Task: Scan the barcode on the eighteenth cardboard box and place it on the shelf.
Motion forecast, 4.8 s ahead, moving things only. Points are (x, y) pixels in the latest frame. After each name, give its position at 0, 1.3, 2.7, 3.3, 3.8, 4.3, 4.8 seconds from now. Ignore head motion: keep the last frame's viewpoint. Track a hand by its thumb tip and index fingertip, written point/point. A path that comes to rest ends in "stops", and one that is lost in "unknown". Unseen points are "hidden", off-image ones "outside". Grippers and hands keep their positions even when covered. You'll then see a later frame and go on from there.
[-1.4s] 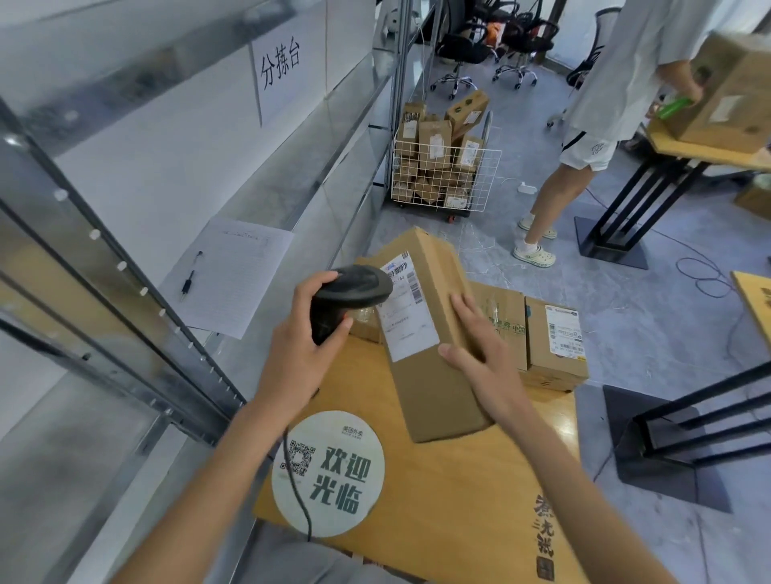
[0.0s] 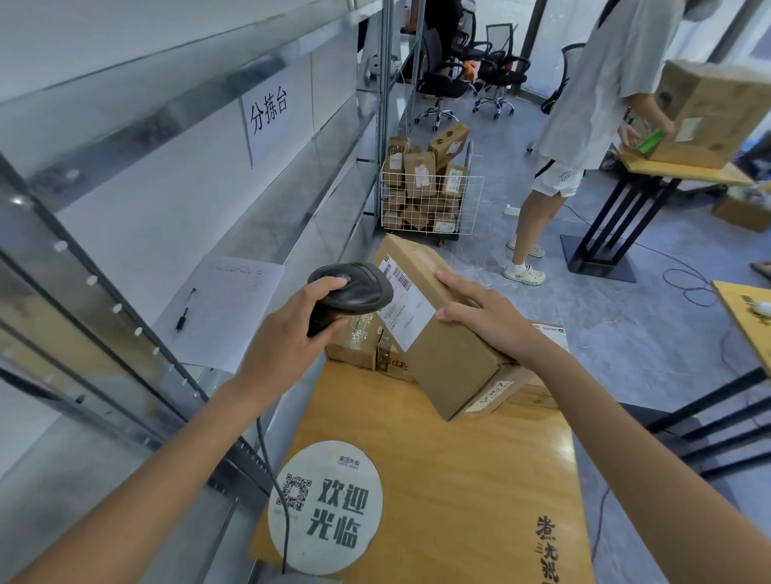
black barcode scanner: (341, 299) (234, 390) hidden hidden hidden hidden hidden
long narrow cardboard box: (443, 329) (352, 374) hidden hidden hidden hidden hidden
left hand: (342, 325)/(339, 278) (259, 395)/(219, 366) unknown
right hand: (436, 310)/(433, 267) (364, 358)/(359, 314) unknown

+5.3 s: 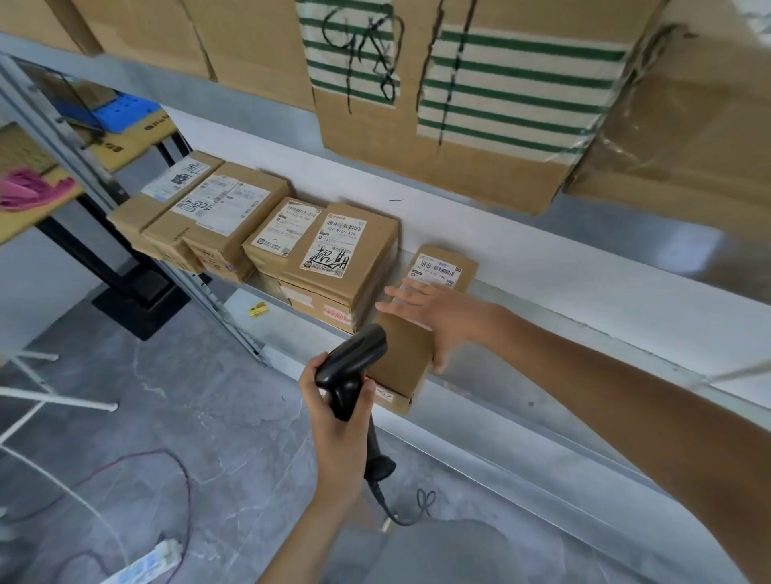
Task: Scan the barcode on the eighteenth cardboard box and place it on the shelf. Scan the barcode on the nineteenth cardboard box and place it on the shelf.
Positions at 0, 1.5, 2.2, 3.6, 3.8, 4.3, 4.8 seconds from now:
black barcode scanner: (347, 377) (344, 357) (348, 290) hidden hidden hidden hidden
long narrow cardboard box: (412, 328) (451, 318) (447, 290) hidden hidden hidden hidden
left hand: (367, 383)/(333, 354) (362, 366)/(328, 336) (369, 307)/(347, 263) unknown
right hand: (437, 368)/(380, 300) (396, 308)/(433, 271) (406, 278)/(451, 250) unknown

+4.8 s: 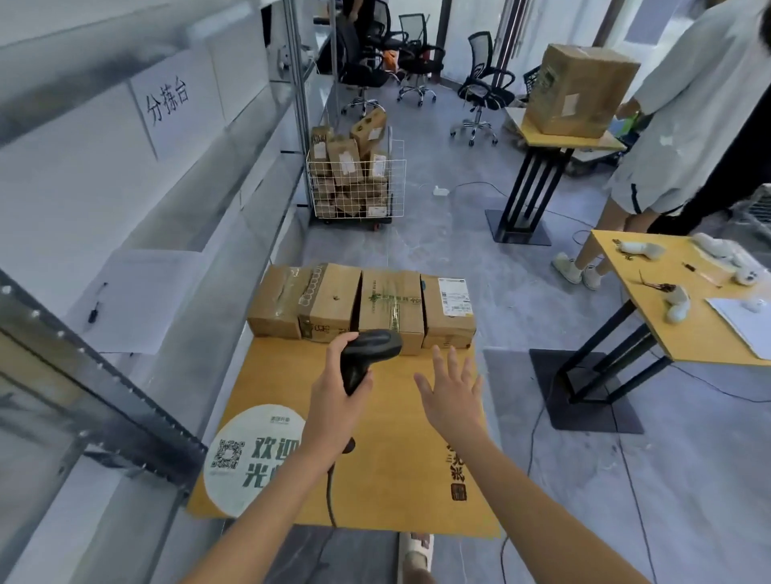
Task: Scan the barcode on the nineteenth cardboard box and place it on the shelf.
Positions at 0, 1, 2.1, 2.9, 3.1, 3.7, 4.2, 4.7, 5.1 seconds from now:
black barcode scanner: (360, 358) (424, 325) (388, 373) (363, 349) (353, 338) (356, 329) (366, 319) stops
small cardboard box with white and yellow label: (448, 311) (456, 333) (440, 378) (420, 333) (417, 322) (447, 299) (453, 284) stops
left hand: (373, 370)/(364, 335) (433, 336)/(424, 304) (404, 372)/(378, 353) (381, 351)/(350, 329) (374, 343)/(344, 314) (376, 337)/(354, 293) (388, 327)/(368, 285) stops
right hand: (420, 371)/(438, 343) (445, 354)/(451, 332) (444, 386)/(473, 374) (419, 357)/(453, 321) (416, 351)/(455, 318) (431, 328)/(476, 307) (436, 313)/(481, 293) stops

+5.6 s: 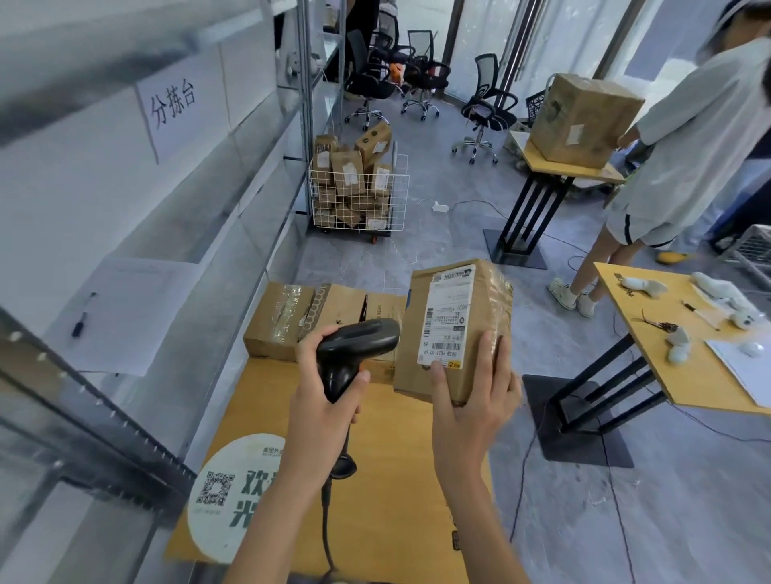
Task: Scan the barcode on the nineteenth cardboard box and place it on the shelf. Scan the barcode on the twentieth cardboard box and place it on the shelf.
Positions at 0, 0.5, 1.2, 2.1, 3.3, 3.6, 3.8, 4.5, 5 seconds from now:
black barcode scanner: (343, 364) (214, 527) hidden hidden hidden hidden hidden (252, 581) (333, 386)
small cardboard box with white and yellow label: (454, 331) (332, 400) outside hidden hidden hidden hidden hidden hidden
left hand: (365, 371)/(341, 330) (250, 501)/(176, 498) unknown
right hand: (438, 360)/(485, 334) (340, 435)/(372, 369) outside unknown

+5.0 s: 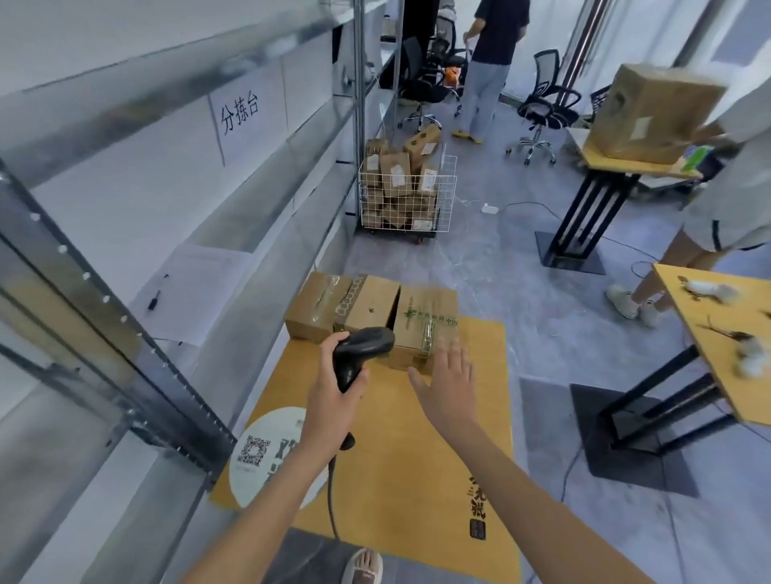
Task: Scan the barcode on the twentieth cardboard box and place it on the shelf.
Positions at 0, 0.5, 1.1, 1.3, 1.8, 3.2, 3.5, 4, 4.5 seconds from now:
black barcode scanner: (353, 356) (356, 302) (348, 305) (355, 306) (370, 309) (362, 306) (369, 305) (369, 305) (363, 305)
cardboard box with green print: (425, 325) (429, 329) (435, 338) (442, 337) (433, 341) (461, 356) (462, 354) (448, 348) (446, 346)
left hand: (368, 368)/(353, 333) (368, 315)/(359, 282) (359, 317)/(348, 286) (365, 318)/(355, 288) (382, 320)/(368, 292) (376, 315)/(360, 284) (384, 319)/(371, 281) (387, 321)/(370, 278) (381, 316)/(362, 278)
right hand: (413, 364)/(443, 334) (389, 322)/(428, 306) (395, 339)/(436, 328) (416, 333)/(451, 326) (439, 341)/(446, 344) (455, 339)/(485, 323) (457, 349)/(496, 320) (432, 350)/(466, 309) (427, 350)/(461, 308)

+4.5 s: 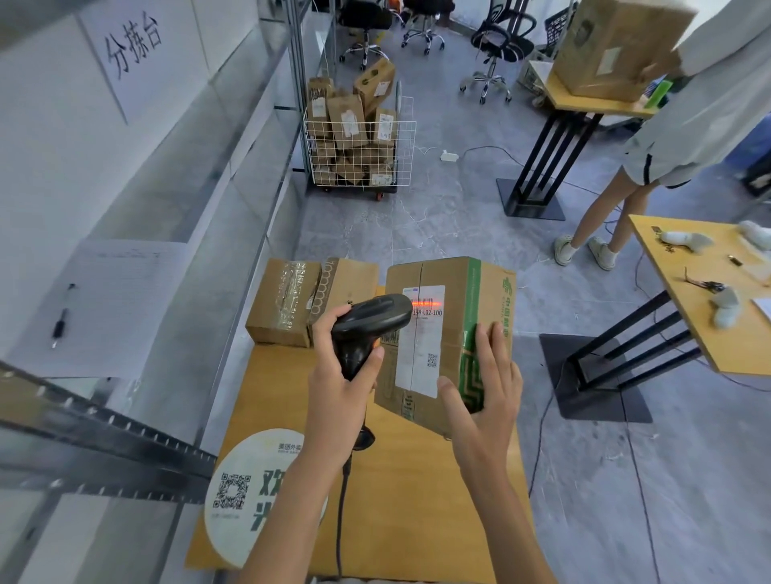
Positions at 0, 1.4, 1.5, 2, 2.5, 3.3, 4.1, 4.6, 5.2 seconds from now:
black barcode scanner: (359, 337) (327, 303) (325, 301) (311, 298) (314, 298) (308, 292) (245, 346) outside hidden
cardboard box with green print: (445, 342) (460, 287) (459, 286) (455, 287) (458, 281) (450, 279) (400, 306) (293, 560) hidden
left hand: (382, 343)/(357, 304) (348, 315)/(318, 268) (349, 314)/(318, 267) (339, 309)/(303, 264) (343, 311)/(308, 264) (338, 303)/(300, 257) (278, 349)/(230, 319) outside unknown
right hand: (445, 380)/(483, 323) (464, 322)/(499, 268) (461, 322)/(497, 267) (459, 324)/(496, 269) (458, 318)/(497, 262) (452, 314)/(491, 260) (415, 341)/(446, 273) (350, 571)/(341, 452) outside

